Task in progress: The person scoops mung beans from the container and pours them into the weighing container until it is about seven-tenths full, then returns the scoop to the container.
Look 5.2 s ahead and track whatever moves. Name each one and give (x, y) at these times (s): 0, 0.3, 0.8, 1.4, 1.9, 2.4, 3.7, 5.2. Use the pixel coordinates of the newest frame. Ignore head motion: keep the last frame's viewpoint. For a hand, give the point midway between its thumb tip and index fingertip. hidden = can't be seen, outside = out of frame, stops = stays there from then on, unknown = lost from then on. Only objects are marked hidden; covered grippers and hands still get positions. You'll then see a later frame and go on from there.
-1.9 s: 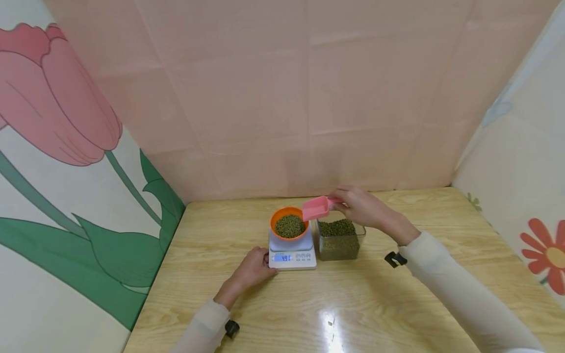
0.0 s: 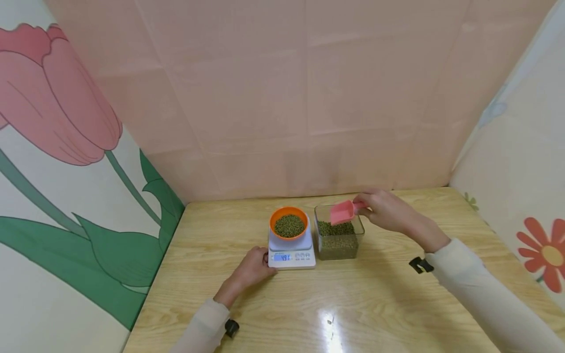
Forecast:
pink plastic scoop: (344, 212) (345, 216) (344, 218) (344, 219) (340, 222) (336, 223) (332, 223) (331, 219)
right hand: (365, 208) (365, 211) (362, 214) (364, 217) (360, 218) (354, 220) (349, 219) (349, 214)

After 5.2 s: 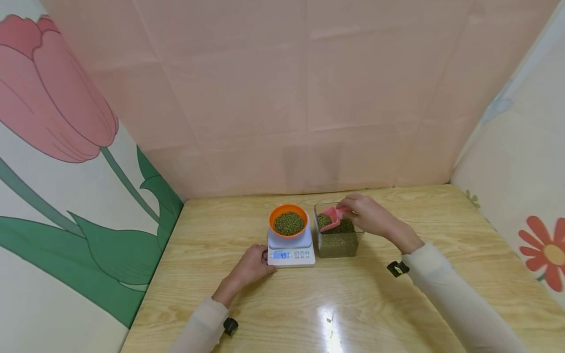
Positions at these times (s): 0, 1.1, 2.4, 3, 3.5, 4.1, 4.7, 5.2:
pink plastic scoop: (331, 218) (333, 215) (336, 212) (338, 210) (338, 209) (335, 207) (325, 202) (316, 203)
right hand: (350, 212) (354, 211) (360, 209) (362, 207) (364, 206) (361, 203) (350, 201) (338, 200)

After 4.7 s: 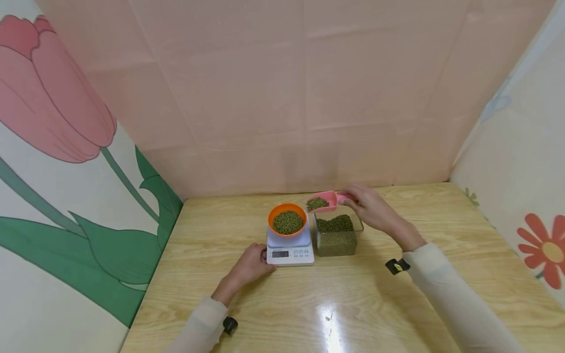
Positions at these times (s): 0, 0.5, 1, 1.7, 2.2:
pink plastic scoop: (324, 201) (315, 202) (309, 204) stops
right hand: (349, 200) (337, 199) (332, 201) stops

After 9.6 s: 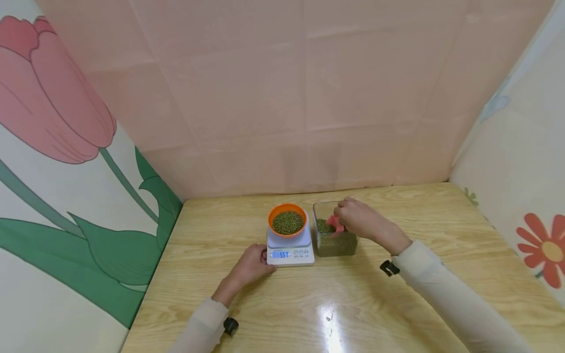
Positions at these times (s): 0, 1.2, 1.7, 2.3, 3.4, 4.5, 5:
pink plastic scoop: (335, 224) (333, 222) (331, 221) (331, 219) (333, 216) (338, 211) (338, 209)
right hand: (354, 223) (348, 221) (349, 215) (350, 213) (354, 212) (362, 207) (364, 207)

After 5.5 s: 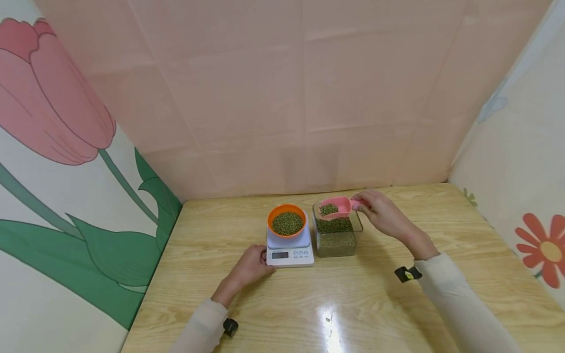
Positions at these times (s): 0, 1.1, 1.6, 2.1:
pink plastic scoop: (337, 208) (318, 203) (313, 202) (308, 203)
right hand: (363, 205) (343, 201) (336, 201) (331, 200)

